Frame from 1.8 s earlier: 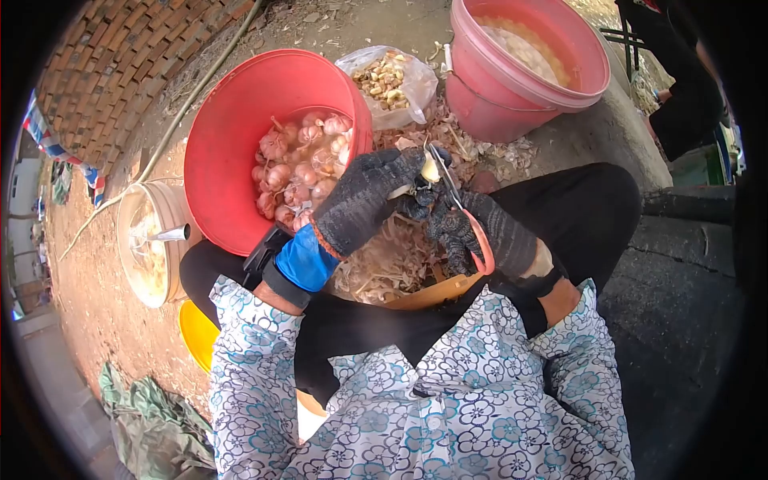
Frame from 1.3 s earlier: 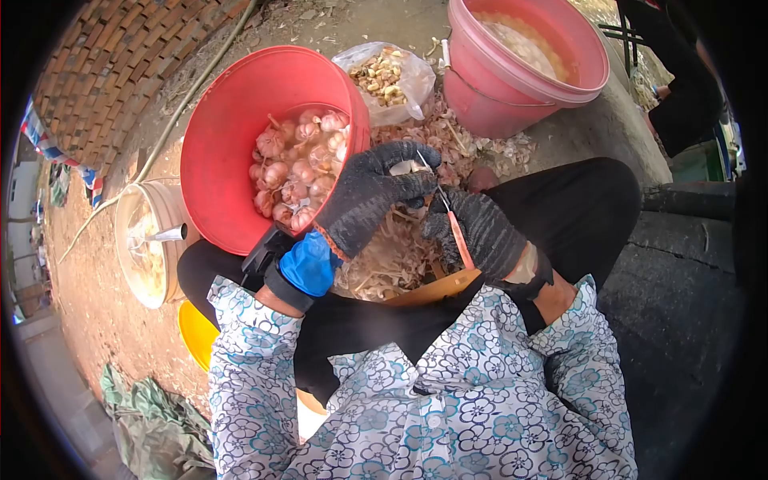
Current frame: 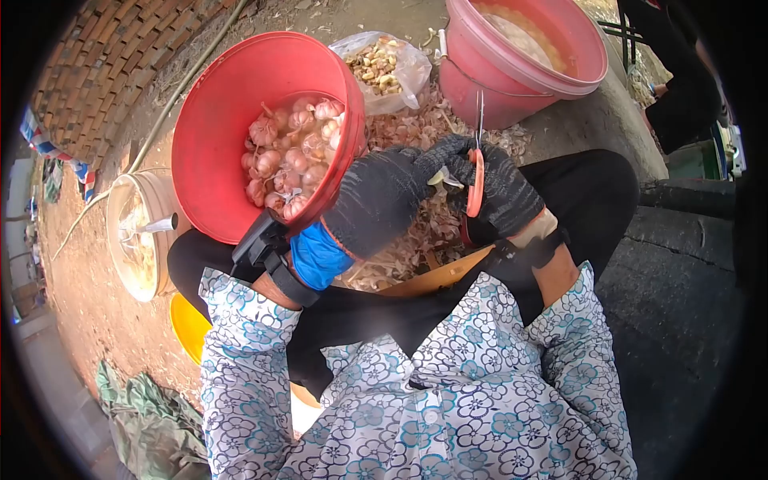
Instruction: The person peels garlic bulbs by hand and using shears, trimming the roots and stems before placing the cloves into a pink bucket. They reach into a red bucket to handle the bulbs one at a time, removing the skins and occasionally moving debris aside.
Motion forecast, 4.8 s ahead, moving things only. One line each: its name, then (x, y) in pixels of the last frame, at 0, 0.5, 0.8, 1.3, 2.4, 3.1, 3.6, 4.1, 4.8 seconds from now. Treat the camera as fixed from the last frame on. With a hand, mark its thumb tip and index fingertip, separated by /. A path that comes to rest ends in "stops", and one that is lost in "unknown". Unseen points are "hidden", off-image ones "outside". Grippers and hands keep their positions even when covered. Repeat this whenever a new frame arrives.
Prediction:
orange-handled shears: (478, 156) (503, 145) (479, 142) (520, 79) (471, 159) (451, 207) (463, 195) (458, 178) (446, 194)
garlic clove: (439, 176) (412, 137) (412, 147) (496, 66) hidden hidden hidden hidden hidden
garlic clove: hidden (383, 170) (382, 172) (395, 179) (413, 134) (421, 157) (425, 142) (423, 152) (424, 161)
left hand: (419, 186)/(448, 147) (403, 138)/(416, 123) (398, 138)/(416, 129) (400, 132)/(432, 137) (420, 151)/(424, 129) (415, 166)/(414, 141) (428, 158)/(436, 136) (419, 153)/(425, 144) (401, 158)/(421, 146)
right hand: (464, 167)/(449, 157) (474, 172)/(464, 144) (448, 165)/(444, 142) (507, 82)/(505, 53) (454, 164)/(441, 145) (450, 214)/(435, 195) (451, 191)/(433, 206) (456, 220)/(427, 183) (452, 196)/(449, 162)

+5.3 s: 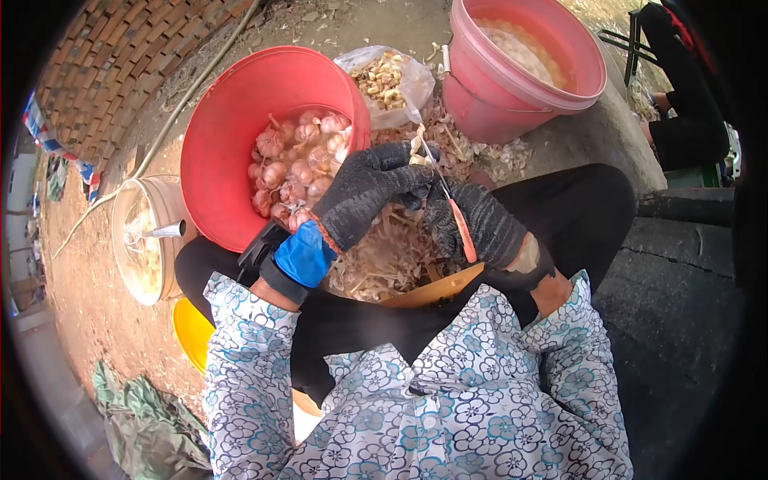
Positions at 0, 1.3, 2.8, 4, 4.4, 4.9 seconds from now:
orange-handled shears: (450, 200) (465, 174) (446, 196) (500, 122) (487, 124) (470, 127)
left hand: (422, 176)/(431, 163) (426, 192)/(427, 149) (412, 171)/(424, 168) (292, 152)/(288, 146) (304, 144)/(299, 140) (338, 103)/(352, 80)
right hand: (446, 222)/(427, 194) (439, 179)/(446, 163) (440, 186)/(424, 160) (502, 128)/(489, 102) unknown

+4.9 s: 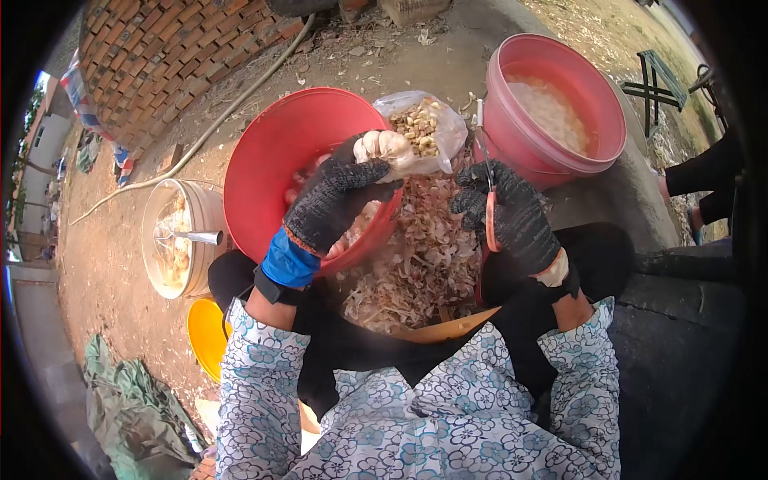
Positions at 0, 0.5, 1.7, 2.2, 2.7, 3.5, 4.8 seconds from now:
orange-handled shears: (491, 194) (479, 197) (449, 221) (448, 221) (440, 230) (482, 204) (472, 217)
garlic bulb: (384, 152) (436, 188) (397, 191) (421, 204) (388, 207) (375, 224) (420, 259)
garlic clove: hidden hidden hidden hidden hidden (450, 211) (435, 208)
left hand: (384, 165)/(396, 143) (427, 176)/(434, 152) (386, 140)/(397, 166) (405, 186)/(415, 168) (377, 155)/(392, 155) (385, 180)/(395, 165) (440, 218)/(445, 215)
right hand: (481, 196)/(472, 180) (468, 195)/(460, 166) (455, 226)/(445, 205) (442, 225)/(432, 197) (425, 232)/(410, 210) (457, 220)/(445, 206) (470, 221)/(466, 207)

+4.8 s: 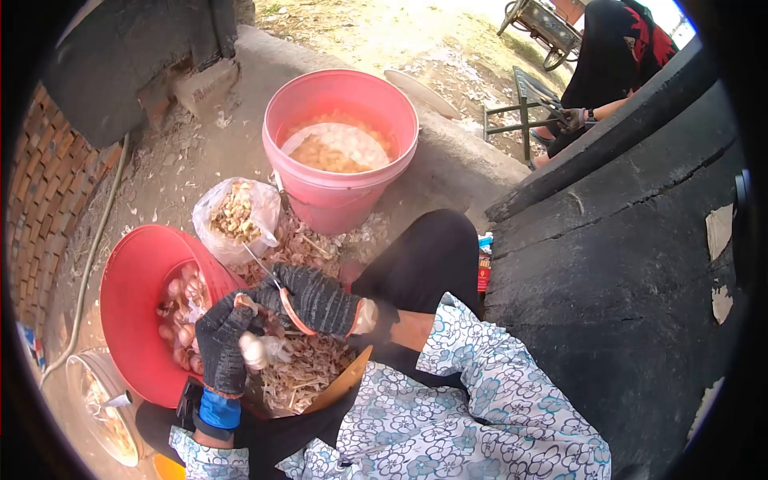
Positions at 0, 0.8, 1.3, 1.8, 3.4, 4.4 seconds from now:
orange-handled shears: (282, 290) (289, 329) (280, 328) (277, 321) (296, 298) (289, 314)
garlic clove: (245, 302) (247, 308) (245, 307) (231, 291) (249, 305) (266, 305)
left hand: (249, 310)/(255, 304) (247, 321)/(243, 301) (247, 317)/(247, 303) (231, 304)/(234, 287) (252, 311)/(250, 291) (260, 317)/(264, 310)
right hand: (282, 295)/(272, 285) (287, 333)/(279, 314) (271, 341)/(265, 348) (286, 336)/(274, 328) (282, 314)/(272, 311) (285, 314)/(282, 299)

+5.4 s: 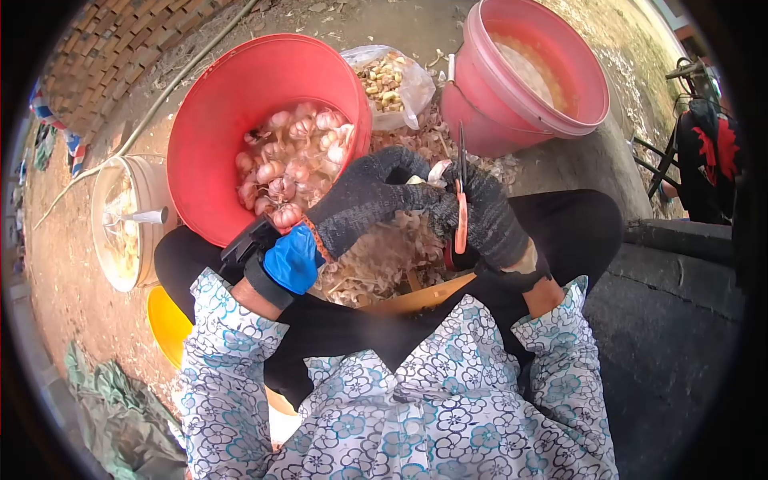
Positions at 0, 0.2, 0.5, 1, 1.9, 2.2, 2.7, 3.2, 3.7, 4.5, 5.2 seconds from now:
orange-handled shears: (461, 192) (460, 191) (485, 207) (426, 207) (542, 156) (532, 157) (515, 165) (480, 173) (426, 211) (502, 177) (466, 206)
garlic bulb: hidden hidden hidden hidden hidden hidden (459, 210) (438, 172) (399, 201) (390, 235) (393, 225)
garlic clove: (419, 181) (412, 193) (404, 174) hidden hidden hidden hidden hidden hidden hidden hidden
garlic clove: hidden hidden hidden hidden hidden hidden hidden hidden hidden (466, 182) (421, 168)
left hand: (427, 187)/(427, 180) (410, 177)/(420, 175) (395, 151)/(420, 162) (419, 209)/(428, 203) (365, 248)/(368, 230) (369, 250)/(370, 232) (447, 205)/(451, 195) (444, 177)/(442, 152) (391, 170)/(399, 159) (426, 200)/(440, 175) (421, 189)/(422, 171)
right hand: (448, 190)/(437, 163) (438, 215)/(432, 191) (481, 208)/(471, 187) (440, 205)/(430, 178) (494, 129)/(487, 111) (487, 126)/(482, 111) (509, 174)/(500, 156) (456, 189)/(448, 166) (433, 209)/(427, 177) (464, 199)/(459, 155) (459, 208)/(447, 176)

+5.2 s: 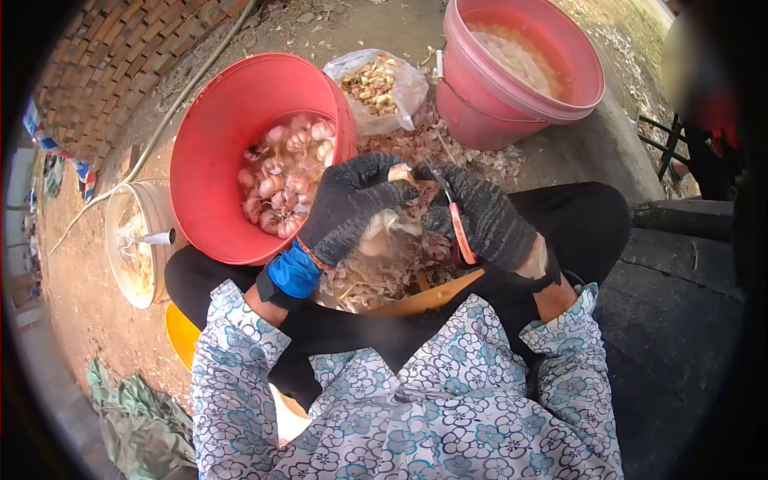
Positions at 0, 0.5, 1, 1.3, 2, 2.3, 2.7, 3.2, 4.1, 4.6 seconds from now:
orange-handled shears: (452, 206) (447, 238) (434, 233) (434, 226) (452, 192) (448, 203) (449, 203) (454, 202) (419, 201) (561, 80)
garlic bulb: (377, 233) (390, 246) (376, 238) (374, 234) (382, 237) (377, 241) (372, 244) (369, 249) (381, 252) (385, 228)
garlic clove: (401, 174) (408, 198) (398, 184) (403, 178) (411, 182) (413, 191) (408, 201) (415, 201) (488, 109) (532, 52)
left hand: (401, 195)/(403, 176) (406, 215)/(411, 194) (407, 197)/(413, 172) (401, 190)/(406, 169) (399, 193)/(412, 177) (399, 199)/(412, 179) (399, 216)/(410, 196) (406, 216)/(419, 201) (399, 213)/(412, 208) (373, 171)/(404, 181)
right hand: (446, 209)/(431, 178) (456, 248)/(435, 240) (431, 264)/(410, 249) (433, 238)/(416, 224) (437, 181)/(420, 190) (424, 206)/(412, 194) (424, 215)/(412, 205) (431, 219)/(417, 205) (426, 206)/(416, 181) (519, 118)/(512, 90)

